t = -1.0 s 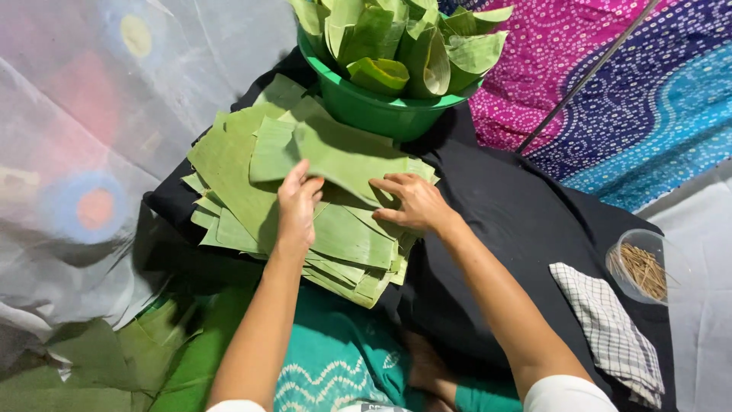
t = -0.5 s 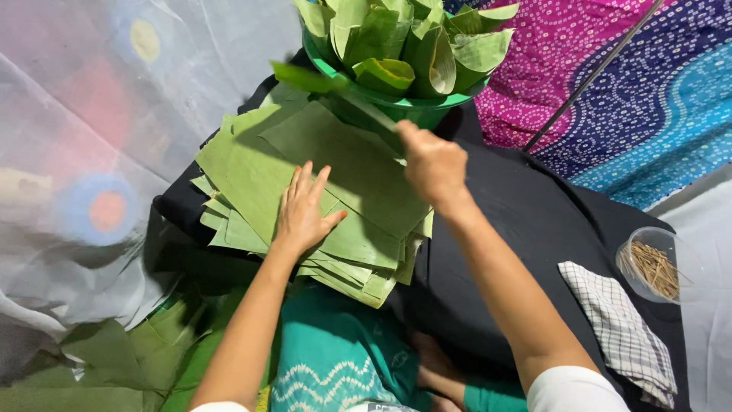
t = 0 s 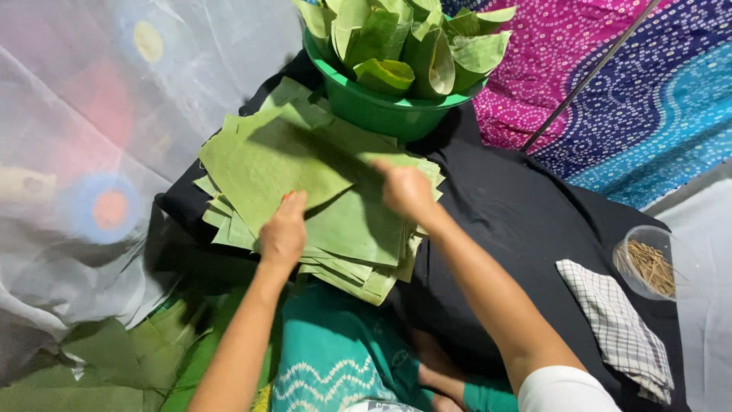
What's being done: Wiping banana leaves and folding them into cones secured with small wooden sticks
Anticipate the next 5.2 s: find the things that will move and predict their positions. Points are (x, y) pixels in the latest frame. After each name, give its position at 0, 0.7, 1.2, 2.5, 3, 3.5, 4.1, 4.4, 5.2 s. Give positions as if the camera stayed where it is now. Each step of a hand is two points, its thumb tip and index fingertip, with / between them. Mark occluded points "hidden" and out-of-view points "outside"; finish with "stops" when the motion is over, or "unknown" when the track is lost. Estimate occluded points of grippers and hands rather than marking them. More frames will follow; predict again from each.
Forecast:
banana leaf sheet with a glossy dark side: (272, 169) (299, 171) (353, 206) (417, 229) (519, 274) (512, 284) (512, 284) (512, 284) (531, 291)
light green banana leaf with a folded corner: (341, 151) hidden hidden (355, 183) stops
white checkered cloth: (616, 327) (616, 327) (616, 327) (616, 327) (616, 327) (654, 318) (563, 304) (552, 301) (680, 378)
left hand: (295, 217)/(300, 192) (351, 223)/(354, 201) (389, 243)/(380, 216) (343, 213)/(337, 188) (448, 262)/(457, 233) (451, 268)/(462, 243) (461, 264)/(460, 239) (461, 267)/(460, 242) (479, 273)/(488, 255)
right hand: (392, 185)/(377, 166) (358, 240)/(358, 231) (410, 219)/(411, 211) (482, 241)/(481, 230) (587, 280)/(590, 266) (665, 313)/(663, 289) (529, 278)/(529, 254) (519, 282)/(506, 265) (523, 345)/(510, 320)

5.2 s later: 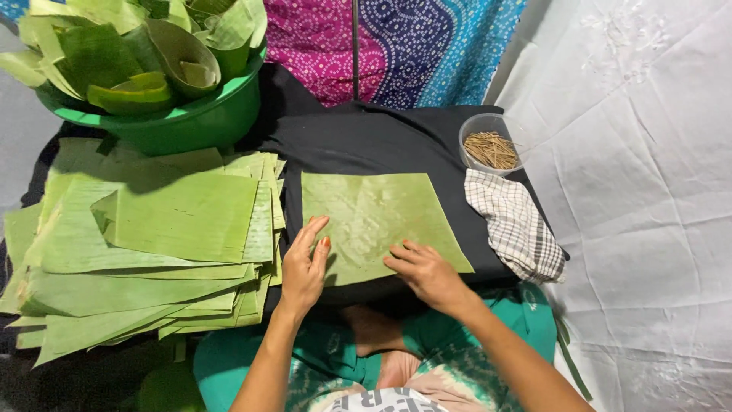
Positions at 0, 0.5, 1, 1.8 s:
banana leaf sheet with a glossy dark side: (379, 225) (383, 181) (376, 225) (373, 233)
white checkered cloth: (515, 227) (515, 227) (510, 209) (382, 223)
left hand: (326, 237)/(329, 215) (334, 228)/(314, 215) (318, 238)/(291, 205) (320, 245)/(305, 215)
right hand: (402, 271)/(381, 257) (431, 233)/(432, 222) (504, 209)/(494, 195) (357, 236)/(343, 219)

